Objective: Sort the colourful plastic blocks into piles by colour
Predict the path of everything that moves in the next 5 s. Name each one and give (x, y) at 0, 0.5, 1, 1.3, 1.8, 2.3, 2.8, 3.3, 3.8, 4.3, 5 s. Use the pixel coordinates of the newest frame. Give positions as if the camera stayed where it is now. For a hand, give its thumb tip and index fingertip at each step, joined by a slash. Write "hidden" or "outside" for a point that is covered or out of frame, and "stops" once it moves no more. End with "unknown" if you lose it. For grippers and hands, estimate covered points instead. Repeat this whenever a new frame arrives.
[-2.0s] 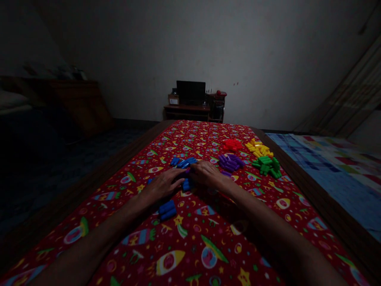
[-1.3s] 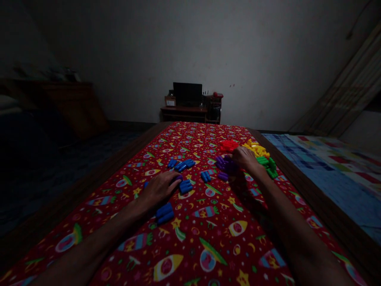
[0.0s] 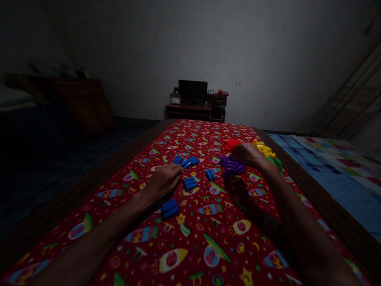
blue plastic blocks: (186, 162) (186, 162) (186, 162) (186, 162) (186, 162) (189, 164) (196, 169) stops
small blue block: (210, 175) (202, 174) (192, 175) (195, 173) hidden hidden hidden hidden hidden hidden hidden
purple ridged block: hidden hidden hidden (166, 181) (179, 180) (203, 170) (225, 161) hidden hidden hidden hidden
left hand: (180, 175)/(185, 174) (181, 176)/(185, 175) (175, 167)/(178, 160) (164, 155)/(173, 150) (173, 161)/(178, 156) (187, 156)/(191, 155) (195, 161)/(199, 160) (175, 222)/(189, 187) (195, 182)/(197, 159) (198, 178)/(199, 161) (196, 181)/(199, 166)
right hand: (234, 156)/(233, 160) (205, 180)/(201, 172) (186, 196)/(182, 178) (190, 188)/(187, 175) (188, 184)/(183, 172) (198, 168)/(193, 165) (229, 165)/(227, 160) (222, 154)/(222, 157) (198, 180)/(195, 168) (198, 178)/(198, 164) (210, 188)/(203, 184)

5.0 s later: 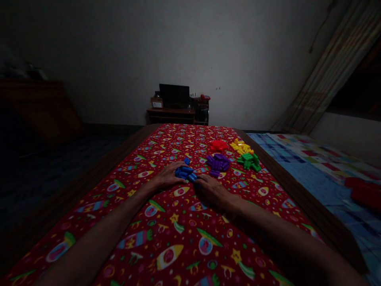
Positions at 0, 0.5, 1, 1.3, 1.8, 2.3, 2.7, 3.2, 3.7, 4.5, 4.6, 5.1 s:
blue plastic blocks: (185, 172) (186, 173) (185, 172) (184, 171) (185, 173) (180, 172) (180, 174) (190, 182) (196, 178) (238, 183) (244, 182) (244, 182)
blue ridged block: (193, 177) (239, 174) (242, 178) (242, 178) (242, 178) (242, 178) (242, 178) hidden hidden hidden hidden hidden
small blue block: hidden (194, 178) (198, 179) (201, 179) (235, 178) (235, 182) (236, 186) (236, 186) hidden hidden hidden hidden
left hand: (186, 182)/(188, 168) (187, 182)/(189, 168) (187, 181)/(189, 169) (187, 181)/(188, 167) (185, 181)/(189, 168) (201, 186)/(201, 183) (210, 191)/(210, 194) (189, 189)/(196, 179) (193, 183)/(195, 178) (187, 180)/(191, 174) (187, 179)/(190, 175) (190, 176)/(189, 177)
right hand: (200, 187)/(193, 184) (238, 176)/(239, 175) unknown

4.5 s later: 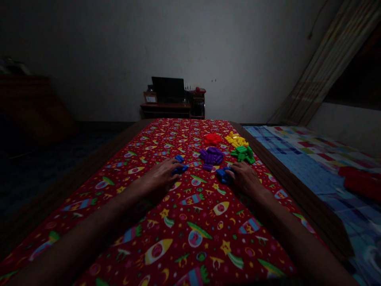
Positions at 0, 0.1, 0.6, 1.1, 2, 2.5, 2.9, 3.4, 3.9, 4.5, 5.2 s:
left hand: (179, 175)/(183, 169) (178, 174)/(182, 170) (181, 170)/(181, 172) (199, 183)/(199, 176) (193, 180)/(195, 167) (205, 193)/(208, 183) (201, 186)/(199, 185) (171, 170)/(174, 163) (191, 166)/(190, 166) (187, 173)/(189, 166) (209, 189)/(206, 180)
right hand: (229, 171)/(229, 171) (227, 171)/(228, 174) (220, 176)/(218, 178) (212, 186)/(207, 179) (232, 172)/(229, 167) (217, 183)/(215, 185) (212, 191)/(208, 186) (234, 168)/(233, 168) (224, 173)/(218, 167) (236, 185)/(242, 188) (211, 193)/(204, 182)

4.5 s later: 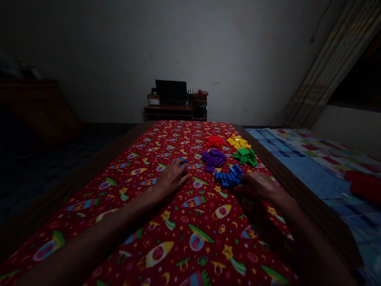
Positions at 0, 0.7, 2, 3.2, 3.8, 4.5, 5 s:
blue plastic blocks: (229, 177) (229, 177) (224, 177) (234, 177) (236, 179) stops
left hand: (189, 175)/(191, 168) (211, 191)/(208, 183) (211, 181)/(212, 180) (230, 186)/(233, 172) (158, 166)/(161, 166) (147, 165)/(151, 166) (147, 165)/(151, 167)
right hand: (238, 188)/(244, 191) (213, 195)/(206, 185) (229, 174)/(224, 171) (240, 163)/(237, 173) (277, 156)/(265, 166) (271, 159)/(264, 170) (271, 160)/(264, 169)

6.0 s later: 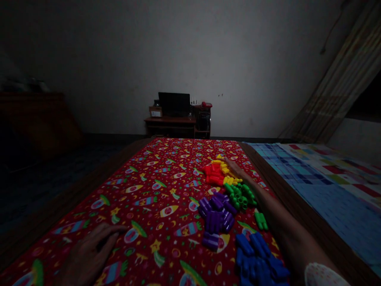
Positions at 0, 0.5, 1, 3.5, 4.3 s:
red plastic blocks: (213, 174) (185, 186) (178, 191) (139, 187) (141, 185)
yellow plastic blocks: (226, 171) (206, 187) (189, 194) (141, 199) (142, 196)
green plastic blocks: (241, 196) (232, 210) (233, 212) (145, 211) (132, 214)
purple plastic blocks: (217, 214) (217, 214) (217, 214) (146, 242) (131, 246)
blue plastic blocks: (259, 261) (259, 261) (253, 251) (143, 255) (147, 250)
left hand: (121, 231)/(129, 231) (125, 247)/(138, 233) outside (137, 248)/(148, 232) (132, 268)/(144, 237)
right hand: (222, 157)/(216, 162) (210, 149)/(211, 159) (196, 170)/(186, 179) (216, 189)/(217, 183) (164, 198)/(165, 189)

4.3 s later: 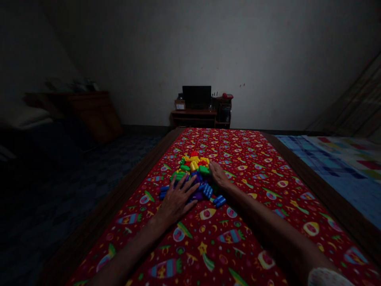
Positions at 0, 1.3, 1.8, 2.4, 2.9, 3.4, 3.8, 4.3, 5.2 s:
red plastic blocks: (194, 155) (193, 156) (194, 155) (194, 155) (194, 155) (194, 156) (196, 155) (199, 161) (197, 165)
yellow plastic blocks: (195, 162) (184, 161) (185, 161) (185, 161) (185, 161) (197, 160) (185, 161) (187, 165) (183, 162)
green plastic blocks: (193, 170) (185, 173) (194, 174) (194, 174) (194, 174) (194, 174) (194, 174) (200, 181) (195, 185)
purple plastic blocks: (195, 187) (180, 185) (176, 184) (176, 184) (183, 175) (182, 174) (181, 175) (181, 179) (177, 185)
blue plastic blocks: (204, 191) (191, 193) (191, 195) (191, 195) (194, 194) (194, 201) stops
left hand: (196, 199)/(201, 184) (175, 177)/(168, 164) (162, 169)/(163, 164) (164, 170)/(165, 164) (188, 195)/(188, 182) (190, 160)/(188, 159) (199, 148)/(193, 148) (198, 157)/(194, 157) (173, 159)/(174, 159)
right hand: (209, 165)/(204, 162) (196, 161)/(196, 156) (231, 170)/(227, 165) (249, 194)/(245, 183) (259, 191)/(254, 182) stops

